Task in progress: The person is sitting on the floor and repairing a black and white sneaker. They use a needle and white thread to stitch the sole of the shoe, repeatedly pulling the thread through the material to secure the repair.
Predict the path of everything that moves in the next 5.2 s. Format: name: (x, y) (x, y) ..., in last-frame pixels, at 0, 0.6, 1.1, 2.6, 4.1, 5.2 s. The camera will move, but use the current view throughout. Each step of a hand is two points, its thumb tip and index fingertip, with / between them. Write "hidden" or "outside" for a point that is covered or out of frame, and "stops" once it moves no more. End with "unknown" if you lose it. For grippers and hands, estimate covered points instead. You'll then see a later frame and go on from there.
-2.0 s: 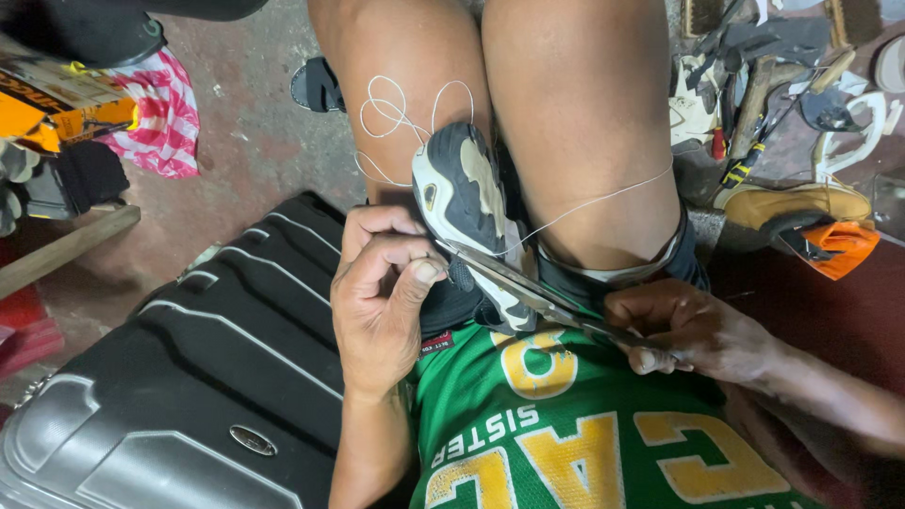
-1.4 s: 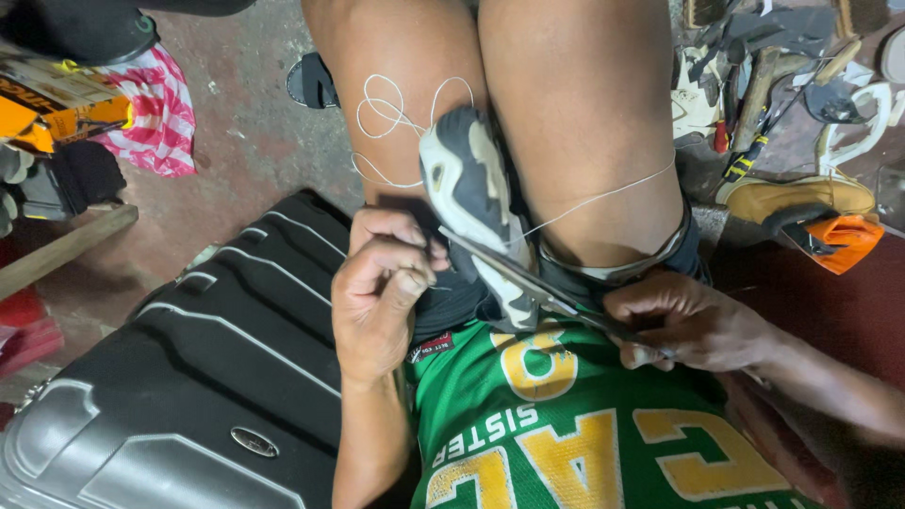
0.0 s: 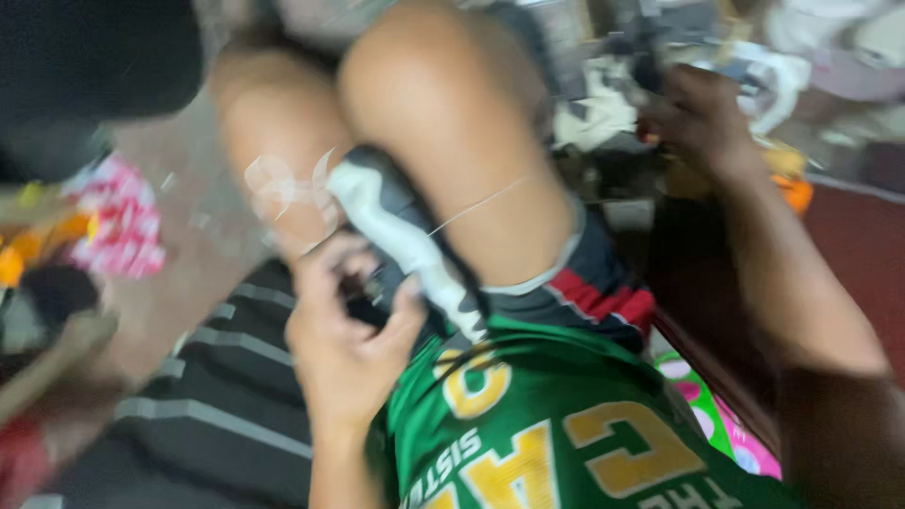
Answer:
black and white shoe: (400, 247) (381, 258) (387, 252) (395, 234) (425, 219) (401, 226)
large metal scissors: (651, 81) (676, 42) hidden hidden hidden hidden
wooden-handled stitching awl: hidden hidden hidden (631, 138) (465, 197) (472, 181)
left hand: (412, 284)/(357, 244) (379, 299)/(335, 269) (393, 291)/(352, 260) (380, 241)/(350, 216) (390, 201)/(364, 203) (378, 206)/(356, 207)
right hand: (636, 109)/(665, 120) (656, 57)/(679, 61) (560, 132)/(577, 136) (618, 100)/(617, 96) (478, 220)/(458, 191) (436, 205)/(468, 191)

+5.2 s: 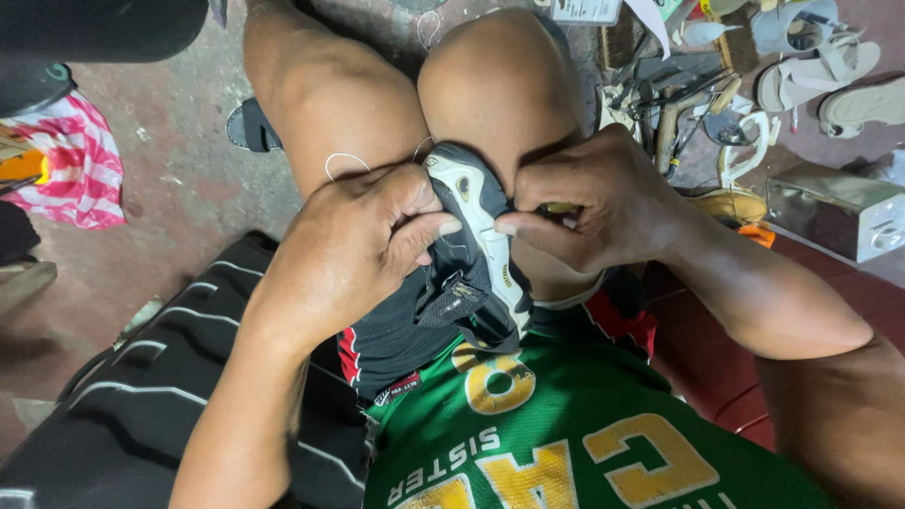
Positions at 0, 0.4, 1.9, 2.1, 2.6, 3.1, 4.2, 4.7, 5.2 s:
black and white shoe: (475, 247) (473, 242) (472, 238) (473, 244) (479, 235) (481, 236) (532, 247) (520, 242) (481, 276)
wooden-handled stitching awl: (552, 211) (542, 207) (558, 206) (552, 206) (531, 205) (557, 175) (615, 229) (669, 248) (814, 163)
white thread: (348, 165) (348, 165) (416, 237) (441, 228) (456, 223) (468, 216) (529, 206) (559, 245) (538, 173)
left hand: (455, 221)/(427, 217) (453, 217)/(423, 215) (376, 229)/(398, 229) (424, 222)/(438, 213) (441, 233)/(438, 223) (447, 224)/(448, 215) (522, 211)/(521, 195) (555, 261)/(588, 157) (516, 298)/(507, 149)
right hand: (506, 228)/(543, 220) (486, 226)/(531, 206) (512, 222)/(530, 205) (507, 221)/(525, 205) (509, 215)/(534, 199) (513, 210)/(588, 167) (541, 251)/(567, 192) (603, 253)/(613, 245) (802, 119)/(825, 108)

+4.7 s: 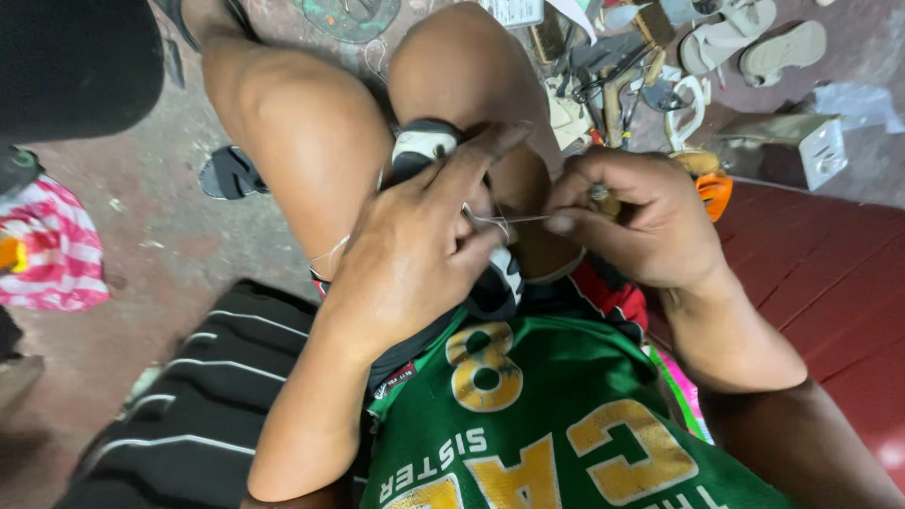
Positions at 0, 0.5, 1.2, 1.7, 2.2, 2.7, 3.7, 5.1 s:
black and white shoe: (460, 219) (432, 250) (456, 236) (435, 222) (430, 224) (429, 226) (430, 220) (435, 232)
wooden-handled stitching awl: (604, 199) (732, 102) (514, 221) (498, 211) (493, 203) (487, 204) (488, 205) (465, 189)
white thread: (506, 221) (484, 169) (492, 244) (403, 216) (400, 226) (402, 226) (333, 214) (408, 233)
left hand: (498, 232)/(502, 124) (470, 275)/(416, 125) (472, 248)/(438, 142) (405, 233)/(377, 236) (357, 238)/(343, 234) (386, 235)/(373, 215) (245, 218)/(224, 229) (424, 228)/(377, 235)
right hand: (546, 217)/(553, 208) (710, 65)/(727, 50) (514, 221)/(496, 190) (447, 262)/(452, 177) (438, 250)/(452, 170) (435, 256)/(447, 176) (425, 246)/(439, 171) (453, 193)/(471, 210)

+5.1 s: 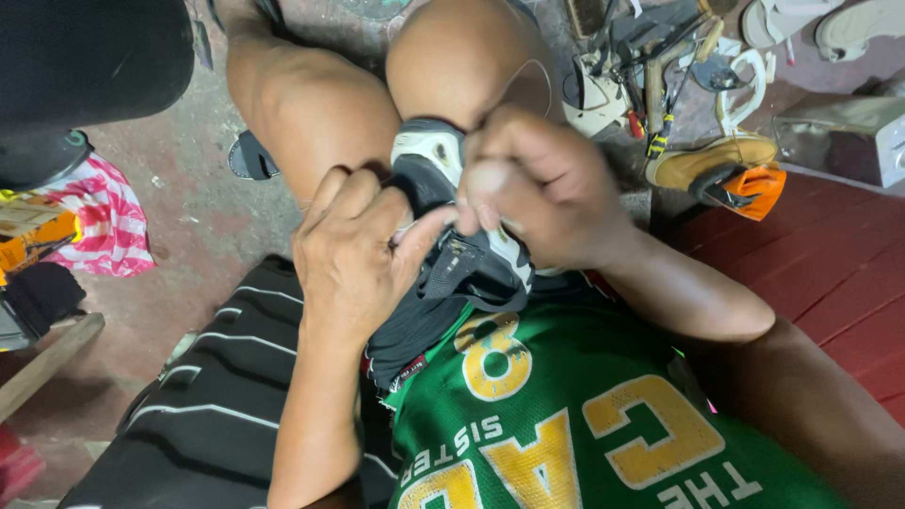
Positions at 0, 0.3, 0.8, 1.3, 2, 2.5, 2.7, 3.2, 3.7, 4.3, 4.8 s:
wooden-handled stitching awl: (488, 177) (483, 175) (687, 101) (510, 187) (512, 186) (540, 169) (539, 163) (521, 178) (537, 141) (520, 155) (492, 163)
white thread: (431, 219) (426, 203) (394, 202) (432, 207) (432, 207) (432, 207) (432, 207) (432, 207) (418, 208) (414, 209) (434, 194)
left hand: (449, 215)/(402, 221) (423, 220)/(387, 245) (247, 200)/(224, 200) (470, 201)/(398, 127) (473, 207)/(417, 172) (433, 194)/(409, 169) (425, 190)/(404, 179) (429, 188)/(403, 176) (431, 220)/(405, 202) (377, 198)/(392, 185) (418, 196)/(404, 185)
right hand: (475, 181)/(494, 198) (442, 172)/(473, 186) (725, 17)/(693, 32) (526, 188)/(498, 173) (522, 199)/(494, 175) (505, 182)/(510, 168) (489, 183)/(526, 173) (472, 198)/(510, 178) (489, 163)/(528, 148) (484, 183)/(499, 162) (470, 174)/(487, 164)

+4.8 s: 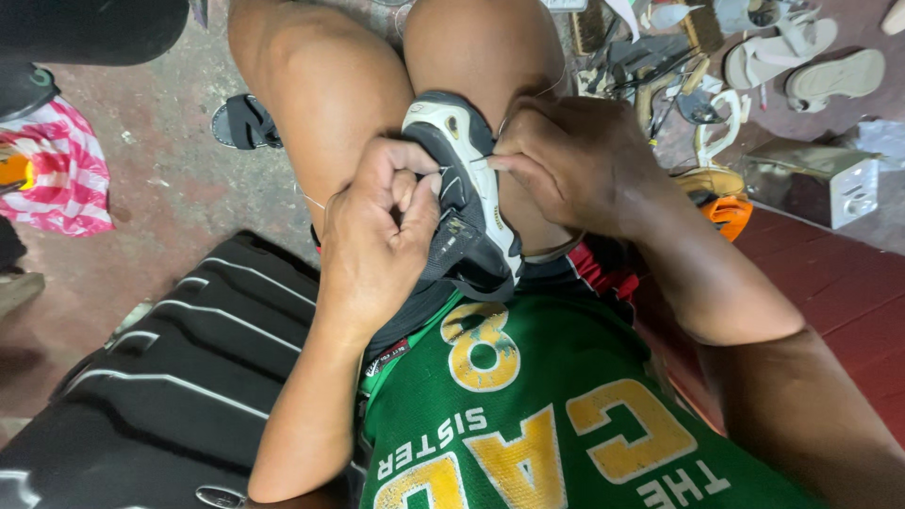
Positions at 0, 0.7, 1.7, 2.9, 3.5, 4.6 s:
black and white shoe: (464, 198) (465, 202) (493, 198) (492, 204) (474, 201) (476, 198)
wooden-handled stitching awl: (509, 156) (535, 139) (576, 151) hidden (570, 168) (597, 171)
white thread: (447, 181) (455, 182) (535, 136) (342, 216) (452, 183) (364, 163)
left hand: (431, 181)/(419, 168) (432, 169)/(422, 159) (483, 157)/(483, 124) (531, 201)/(485, 48) (443, 215)/(418, 171) (473, 188)/(438, 173)
right hand: (484, 165)/(504, 156) (507, 160)/(559, 141) (518, 206)/(534, 119) (732, 77)/(737, 75) (526, 203)/(517, 122) (532, 225)/(544, 87)

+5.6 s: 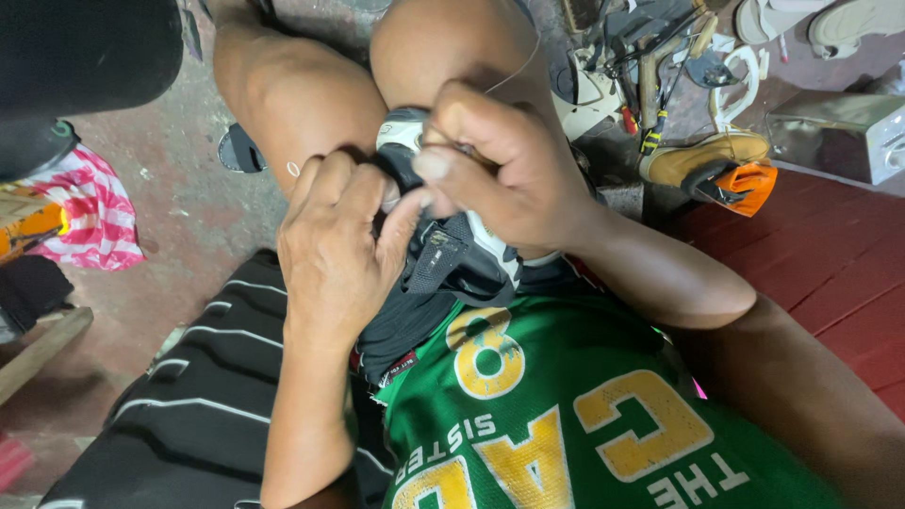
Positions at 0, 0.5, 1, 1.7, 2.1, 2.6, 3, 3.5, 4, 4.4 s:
wooden-handled stitching awl: (464, 150) (482, 138) (576, 154) (509, 170) (498, 164) (500, 168) (533, 141) (515, 156) (516, 132) (513, 136)
white thread: (417, 191) (415, 192) (416, 185) (284, 186) (284, 186) (284, 186) (284, 186) (284, 186) (320, 199) (408, 195)
left hand: (428, 195)/(385, 197) (384, 206)/(367, 207) (458, 202)/(385, 185) (470, 197)/(411, 174) (470, 200)/(414, 177) (467, 201)/(416, 184) (423, 172)/(403, 180) (426, 167)/(405, 178) (413, 217)/(389, 206) (358, 194)/(381, 184)
right hand: (428, 161)/(452, 169) (459, 134)/(469, 149) (542, 147)/(516, 124) (519, 167)/(484, 152) (537, 182)/(487, 154) (509, 169)/(494, 155) (479, 169)/(519, 150) (456, 183)/(504, 160) (469, 155)/(496, 141) (474, 161)/(488, 145)

